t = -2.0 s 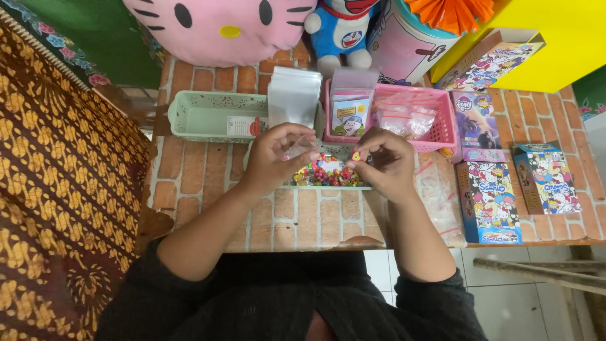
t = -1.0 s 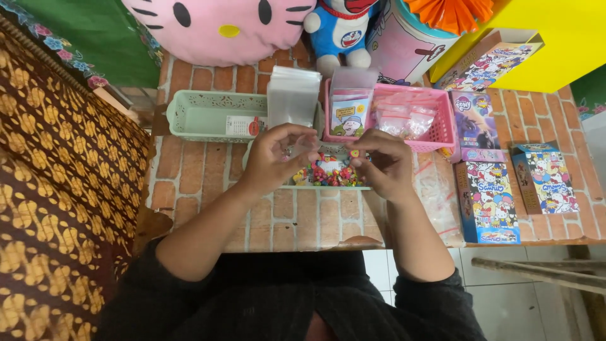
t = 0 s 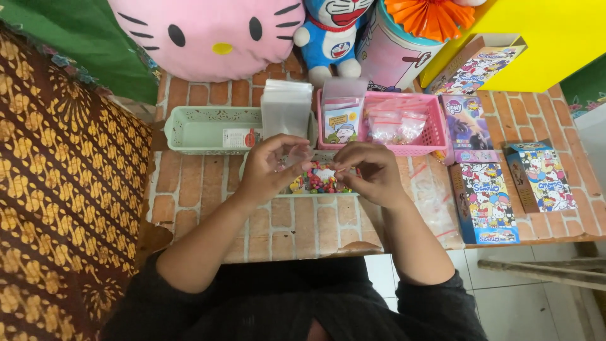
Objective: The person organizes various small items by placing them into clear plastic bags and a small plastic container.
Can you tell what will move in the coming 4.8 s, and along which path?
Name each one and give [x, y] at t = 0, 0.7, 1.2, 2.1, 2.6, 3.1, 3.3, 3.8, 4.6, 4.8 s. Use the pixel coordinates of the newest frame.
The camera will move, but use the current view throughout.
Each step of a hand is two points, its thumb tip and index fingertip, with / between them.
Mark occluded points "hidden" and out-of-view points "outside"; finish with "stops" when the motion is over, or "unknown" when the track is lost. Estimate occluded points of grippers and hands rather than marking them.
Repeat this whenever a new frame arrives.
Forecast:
pink and yellow bead: [339, 170] [339, 169] [346, 162] [345, 168] [351, 162] [336, 170] [337, 170] [338, 169] [324, 163] [316, 168]
left hand: [312, 167]/[309, 144] [311, 167]/[309, 145] [310, 168]/[308, 145] [311, 167]/[308, 145] [312, 169]/[312, 147] [324, 181]/[320, 152] [323, 180]/[319, 152] [324, 180]/[319, 152] [322, 185]/[317, 154] [322, 186]/[321, 157]
right hand: [333, 175]/[334, 167] [336, 176]/[333, 159] [354, 161]/[342, 159] [342, 176]/[340, 164] [347, 172]/[342, 157] [329, 176]/[332, 165] [330, 175]/[332, 165] [332, 175]/[331, 164] [323, 165]/[318, 161] [316, 170]/[316, 164]

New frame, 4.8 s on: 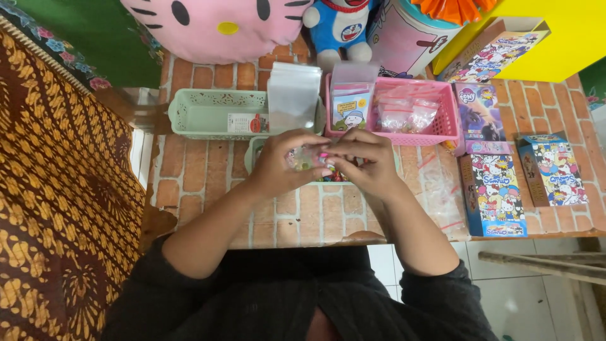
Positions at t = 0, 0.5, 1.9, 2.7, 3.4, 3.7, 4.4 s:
small clear zip bag: [305, 156] [301, 143] [303, 140] [303, 144] [300, 146] stops
green bead: hidden hidden [338, 152] [346, 154] [349, 157] [344, 164] [342, 164]
left hand: [330, 174]/[329, 144] [314, 152]/[318, 129] [314, 150]/[318, 125] [320, 156]/[318, 130] stops
right hand: [324, 157]/[325, 151] [325, 151]/[319, 145] [332, 159]/[332, 150] [346, 161]/[353, 147] [351, 154]/[348, 149] [348, 167]/[342, 152] [339, 177]/[338, 160]

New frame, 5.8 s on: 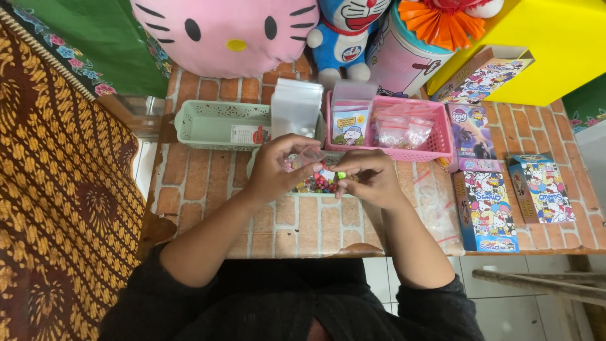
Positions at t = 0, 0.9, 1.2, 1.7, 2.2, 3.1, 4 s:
left hand: [318, 167]/[320, 144] [320, 169]/[320, 146] [320, 169]/[320, 146] [320, 169]/[320, 145] [319, 169]/[320, 146] [328, 180]/[327, 153] [315, 160]/[322, 144]
right hand: [335, 184]/[332, 175] [337, 181]/[340, 166] [337, 180]/[343, 167] [338, 171]/[351, 166] [337, 176]/[366, 146] [326, 167]/[323, 163] [329, 171]/[326, 168]

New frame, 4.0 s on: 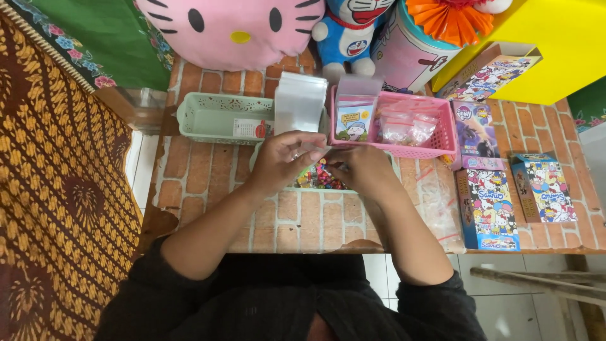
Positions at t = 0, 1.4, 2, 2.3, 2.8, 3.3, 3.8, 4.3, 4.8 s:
blue bead: hidden hidden [337, 160] [337, 164] [347, 163] stops
left hand: [319, 156]/[326, 140] [320, 153]/[312, 133] stops
right hand: [332, 168]/[328, 164] [329, 176]/[320, 168] [335, 165]/[342, 160] [335, 170]/[338, 166] [350, 165]/[348, 158] [349, 169]/[353, 162] [347, 171]/[351, 142] [350, 170]/[357, 154] [353, 169]/[354, 155]

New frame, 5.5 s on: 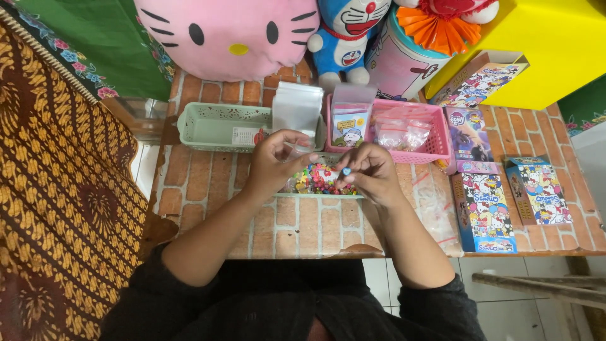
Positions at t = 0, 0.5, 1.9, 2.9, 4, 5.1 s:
small clear zip bag: [297, 153] [297, 153] [306, 166] [331, 157] [326, 151] [309, 161]
left hand: [318, 157]/[308, 139] [319, 158]/[308, 139] [322, 175]/[325, 151] [325, 179]/[326, 155] [316, 166]/[322, 146] [317, 158]/[314, 153]
right hand: [347, 177]/[353, 167] [348, 177]/[353, 168] [318, 172]/[317, 171] [344, 152]/[350, 132] [333, 158]/[338, 155] [349, 166]/[345, 159]

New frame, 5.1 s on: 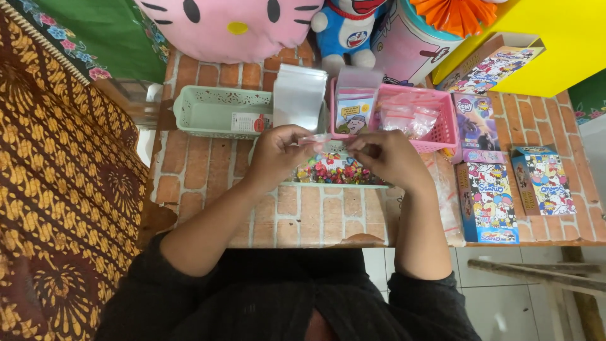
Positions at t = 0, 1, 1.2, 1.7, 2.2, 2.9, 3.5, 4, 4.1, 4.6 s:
red-orange bead: hidden hidden hidden [338, 153] [346, 158] [349, 166] [346, 174] [349, 169] [351, 168] [351, 161]
right hand: [352, 155]/[348, 148] [347, 170]/[338, 167] [349, 174]/[343, 172] [330, 160]/[333, 153] [339, 161]/[343, 155] [340, 170]/[347, 164] [333, 179]/[348, 173] [339, 174]/[349, 167] [341, 173]/[350, 164] [340, 167]/[347, 156]

